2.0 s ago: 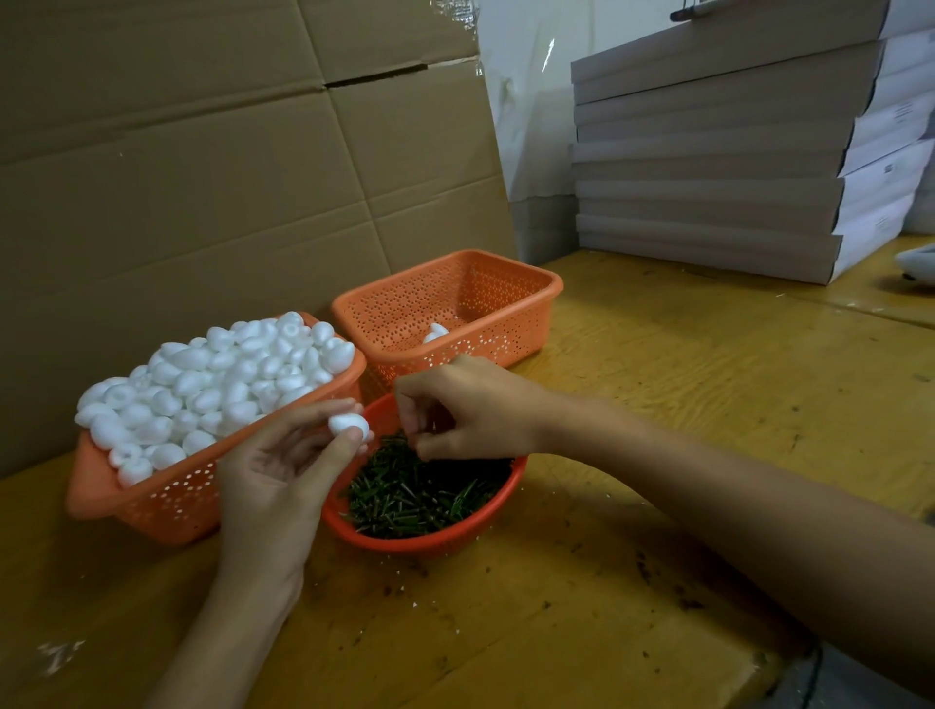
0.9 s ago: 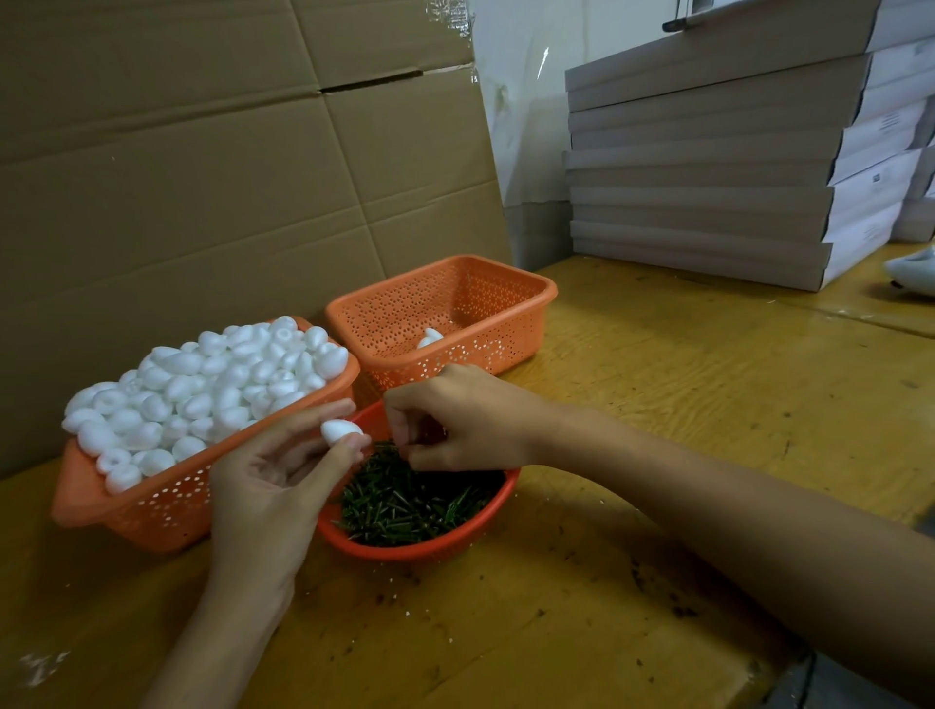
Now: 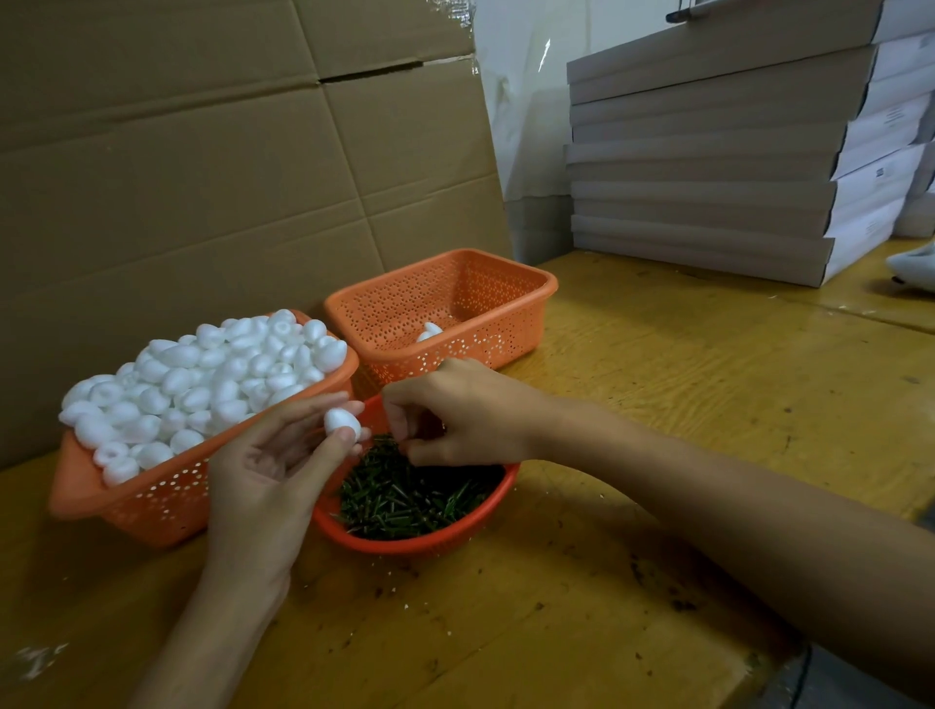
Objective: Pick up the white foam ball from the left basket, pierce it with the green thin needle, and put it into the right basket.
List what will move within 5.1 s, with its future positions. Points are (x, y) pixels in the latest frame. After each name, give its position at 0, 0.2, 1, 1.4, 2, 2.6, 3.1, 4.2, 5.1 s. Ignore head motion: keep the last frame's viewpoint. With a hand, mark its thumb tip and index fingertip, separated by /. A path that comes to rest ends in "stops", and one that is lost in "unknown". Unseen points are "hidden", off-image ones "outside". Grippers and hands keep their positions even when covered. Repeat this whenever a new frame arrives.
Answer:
white foam ball: (342, 424) (342, 427) (365, 432) (390, 440) stops
left hand: (350, 431)/(345, 401) (359, 441)/(348, 407) (391, 443)/(376, 397) (411, 453)/(405, 419) (406, 448)/(408, 416) (396, 448)/(406, 414) (398, 447)/(400, 409) (407, 447)/(385, 389) (405, 448)/(395, 414)

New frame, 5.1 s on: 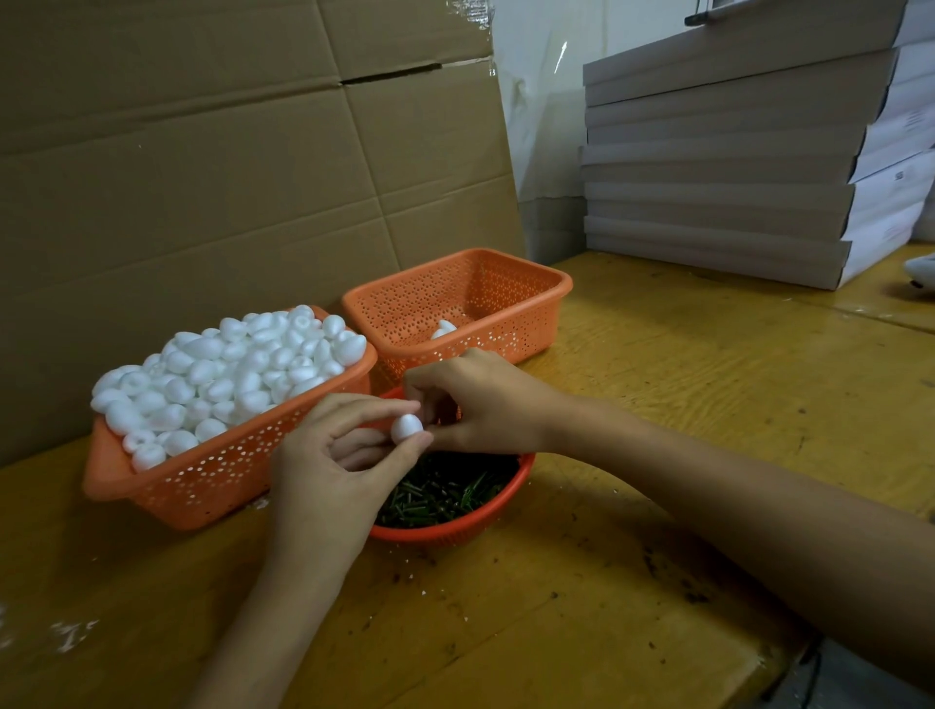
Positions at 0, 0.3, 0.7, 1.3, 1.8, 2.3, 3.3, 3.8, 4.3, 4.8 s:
white foam ball: (406, 428) (407, 427) (403, 426) (403, 415) (376, 399) (350, 392) (368, 392) (366, 392) (374, 396) (383, 401)
thin green needle: hidden hidden hidden hidden hidden (397, 374) (395, 399) (392, 393) (399, 399) hidden
left hand: (424, 439)/(415, 406) (418, 434)/(417, 405) (418, 433)/(413, 408) (416, 425)/(402, 393) (380, 403)/(363, 375) (350, 398)/(344, 374) (371, 399)/(356, 373) (365, 399)/(343, 384) (374, 405)/(354, 387) (379, 410)/(362, 377)
right hand: (411, 433)/(425, 414) (421, 431)/(427, 415) (418, 431)/(428, 415) (420, 433)/(423, 415) (425, 400)/(406, 382) (419, 374)/(409, 370) (408, 397)/(403, 389) (402, 392)/(405, 384) (405, 399)/(414, 385) (403, 418)/(409, 388)

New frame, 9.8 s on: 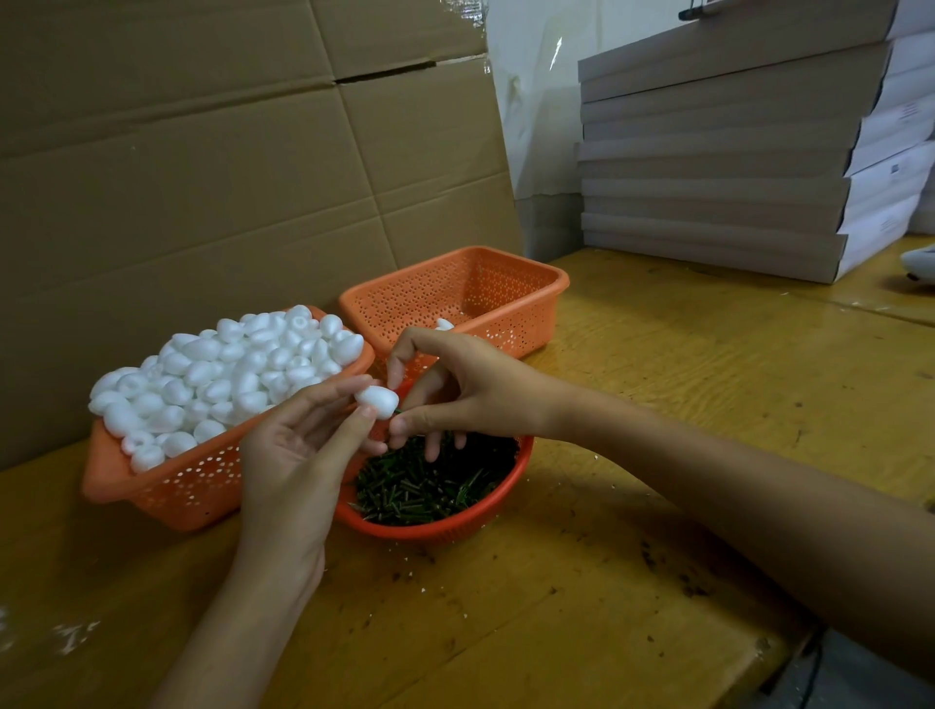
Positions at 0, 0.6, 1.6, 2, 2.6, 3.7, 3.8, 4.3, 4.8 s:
white foam ball: (377, 402) (415, 306) (429, 333) hidden hidden hidden hidden hidden hidden
white foam ball: hidden hidden hidden hidden hidden (265, 394) (261, 400) (364, 409) (378, 407)
left hand: (371, 408)/(365, 381) (312, 384)/(303, 358) (282, 432)/(275, 391) (281, 447)/(270, 440) (283, 442)/(258, 441) (276, 427)/(269, 406) (273, 418)/(262, 397) (369, 413)/(360, 389) (386, 414)/(379, 383)
right hand: (398, 421)/(402, 382) (437, 320)/(451, 309) (463, 298)/(465, 271) (449, 314)/(453, 280) (443, 319)/(447, 282) (442, 324)/(445, 284) (440, 325)/(445, 284) (436, 472)/(407, 454) (445, 457)/(417, 450)

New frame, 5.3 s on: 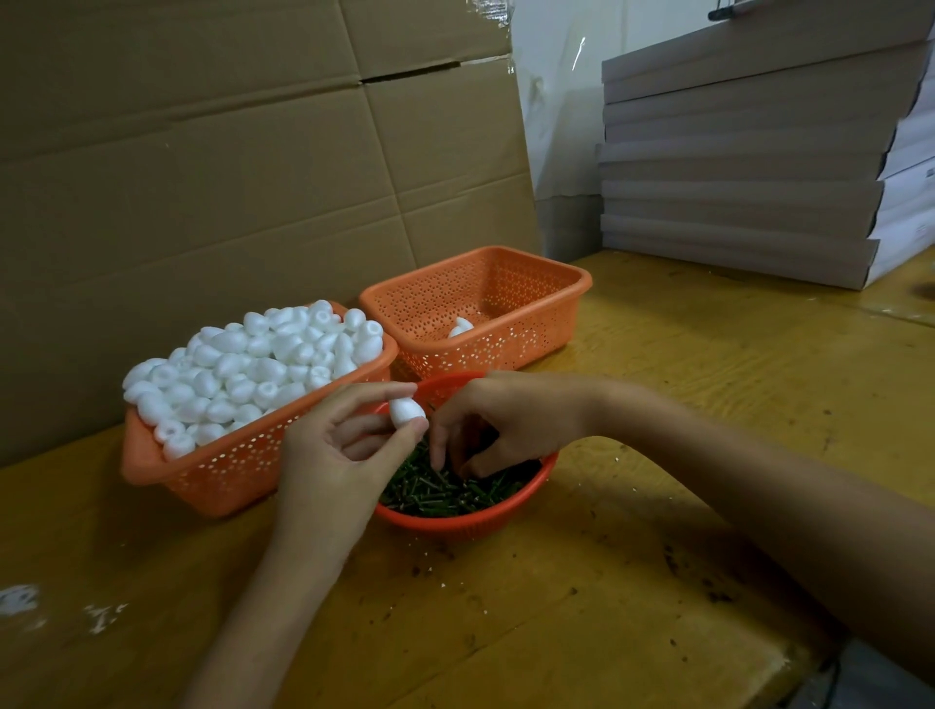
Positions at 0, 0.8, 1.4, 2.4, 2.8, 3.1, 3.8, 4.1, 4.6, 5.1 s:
left hand: (424, 426)/(416, 390) (427, 429)/(410, 394) (417, 420)/(411, 381) (419, 421)/(419, 392) (419, 427)/(417, 389) (407, 415)/(401, 378) (430, 427)/(413, 400) (426, 422)/(412, 391) (417, 408)/(407, 388) (425, 423)/(396, 385)

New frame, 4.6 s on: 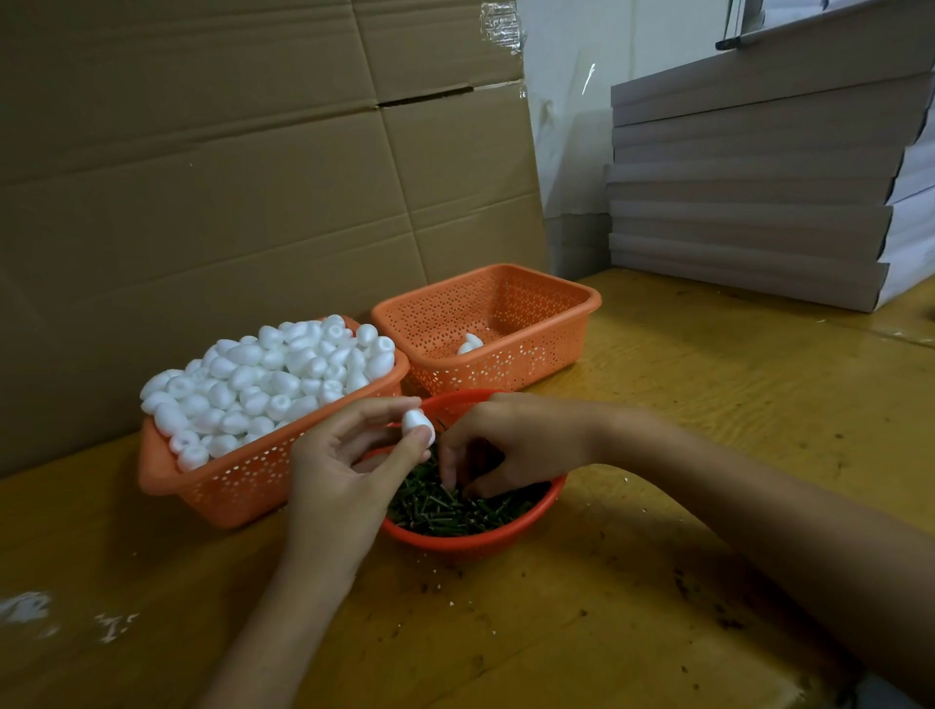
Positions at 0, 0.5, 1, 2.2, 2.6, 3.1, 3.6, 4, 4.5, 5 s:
white foam ball: (418, 427) (417, 429) (421, 429) (400, 424) (399, 424) (408, 424) (416, 424) (405, 420) (400, 417) (395, 416)
left hand: (429, 424)/(419, 404) (436, 440)/(408, 402) (434, 434)/(421, 405) (418, 434)/(405, 404) (427, 431)/(400, 408) (429, 434)/(409, 401) (432, 432)/(414, 397) (411, 420)/(403, 393) (415, 423)/(394, 396) (406, 419)/(386, 401)
right hand: (471, 483)/(445, 476) (470, 484)/(444, 477) (470, 482)/(445, 475) (443, 432)/(432, 425) (441, 429)/(448, 409) (438, 443)/(456, 420) (442, 442)/(449, 419) (438, 431)/(436, 420) (435, 423)/(434, 414) (432, 433)/(429, 422)

